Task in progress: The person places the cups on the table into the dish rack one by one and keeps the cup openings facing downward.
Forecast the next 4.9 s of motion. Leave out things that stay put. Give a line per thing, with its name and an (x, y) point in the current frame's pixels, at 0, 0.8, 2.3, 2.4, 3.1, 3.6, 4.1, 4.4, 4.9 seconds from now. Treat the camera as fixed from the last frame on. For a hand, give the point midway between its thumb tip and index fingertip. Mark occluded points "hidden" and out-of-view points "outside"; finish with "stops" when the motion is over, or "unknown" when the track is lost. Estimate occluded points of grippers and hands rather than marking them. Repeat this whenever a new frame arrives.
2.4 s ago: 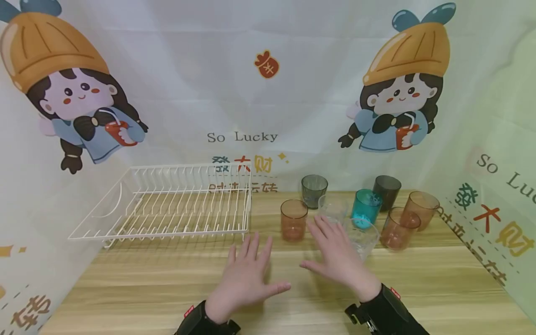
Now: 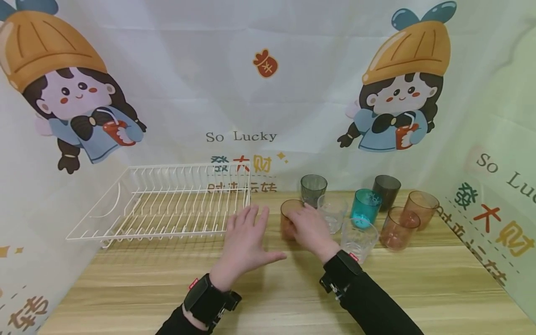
pink translucent cup: (291, 220) (300, 209) (306, 195) (307, 194) (306, 190) (299, 194) (295, 196) stops
left hand: (270, 225) (273, 221) (270, 204) (271, 203) (274, 193) stops
right hand: (280, 219) (291, 211) (301, 201) (301, 200) (305, 197) (301, 201) stops

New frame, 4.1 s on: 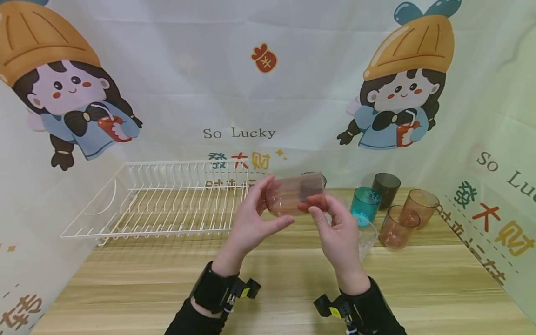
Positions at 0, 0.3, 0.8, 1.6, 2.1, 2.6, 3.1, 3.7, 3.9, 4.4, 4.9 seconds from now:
pink translucent cup: (294, 195) (292, 195) (292, 196) (287, 198) (281, 199) (270, 201) (254, 199) (237, 192) (229, 188) (213, 181) (191, 171)
left hand: (277, 194) (277, 193) (275, 192) (271, 194) (265, 194) (255, 197) (242, 194) (226, 186) (220, 183) (206, 176) (183, 169)
right hand: (299, 202) (299, 201) (298, 200) (301, 201) (302, 207) (305, 213) (310, 217) (312, 225) (313, 226) (313, 228) (317, 231)

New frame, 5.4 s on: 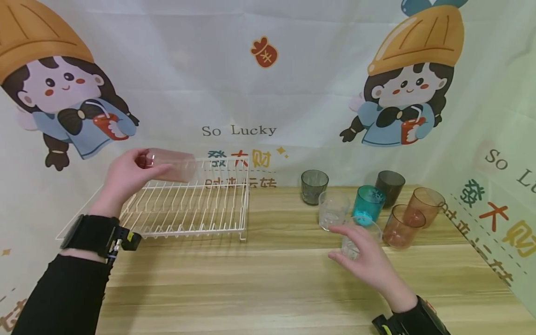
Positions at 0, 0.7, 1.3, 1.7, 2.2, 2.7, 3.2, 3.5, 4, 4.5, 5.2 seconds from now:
pink translucent cup: (169, 166) (154, 166) (140, 172) (139, 174) (142, 176) (142, 177) (146, 181) (147, 182) (146, 181) (146, 181) (142, 179)
left hand: (164, 164) (153, 162) (141, 167) (140, 171) (147, 175) (150, 176) (152, 177) (153, 177) (153, 177) (150, 173) (161, 161)
right hand: (320, 235) (318, 240) (312, 241) (300, 240) (295, 243) (294, 245) (296, 246) (297, 245) (297, 247) (298, 245) (298, 243)

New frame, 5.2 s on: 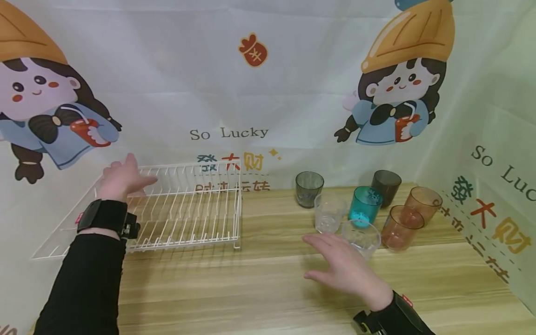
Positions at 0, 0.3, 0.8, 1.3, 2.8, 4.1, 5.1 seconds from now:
left hand: (147, 167) (158, 168) (174, 171) (190, 181) (222, 211) (236, 216) (247, 217)
right hand: (295, 249) (296, 247) (299, 244) (303, 239) (332, 230) (337, 243) (342, 243)

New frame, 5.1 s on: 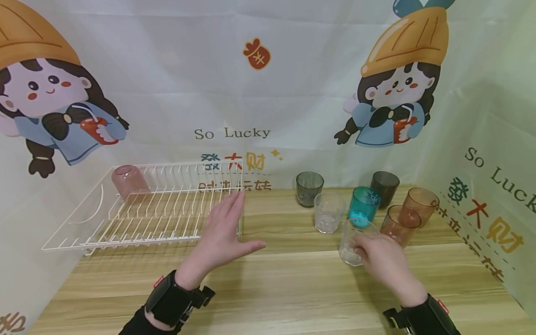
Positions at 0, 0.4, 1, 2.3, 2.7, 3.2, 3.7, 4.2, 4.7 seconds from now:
large clear faceted glass: (356, 242) (353, 243) (340, 236) (319, 215) (314, 206) (310, 199) (307, 196) (306, 196) (302, 198)
left hand: (249, 213) (252, 211) (259, 209) (269, 209) (269, 204) (275, 199) (280, 198) (285, 197) (284, 196)
right hand: (340, 241) (340, 241) (327, 237) (315, 220) (316, 213) (313, 207) (312, 203) stops

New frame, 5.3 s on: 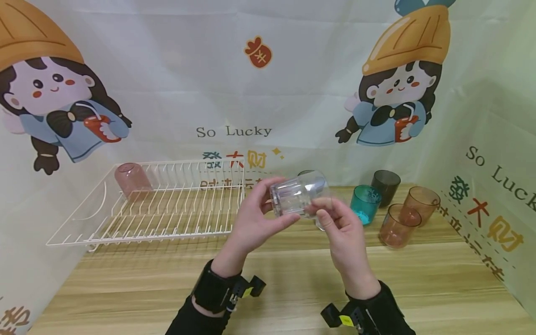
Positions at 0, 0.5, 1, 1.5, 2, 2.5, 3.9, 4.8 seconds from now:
large clear faceted glass: (299, 195) (296, 196) (296, 196) (291, 196) (285, 195) (277, 194) (254, 192) (230, 180)
left hand: (284, 196) (282, 195) (280, 195) (275, 195) (270, 194) (263, 193) (243, 189) (225, 176)
right hand: (306, 203) (304, 203) (303, 204) (310, 204) (313, 205) (319, 207) (317, 222) (321, 230)

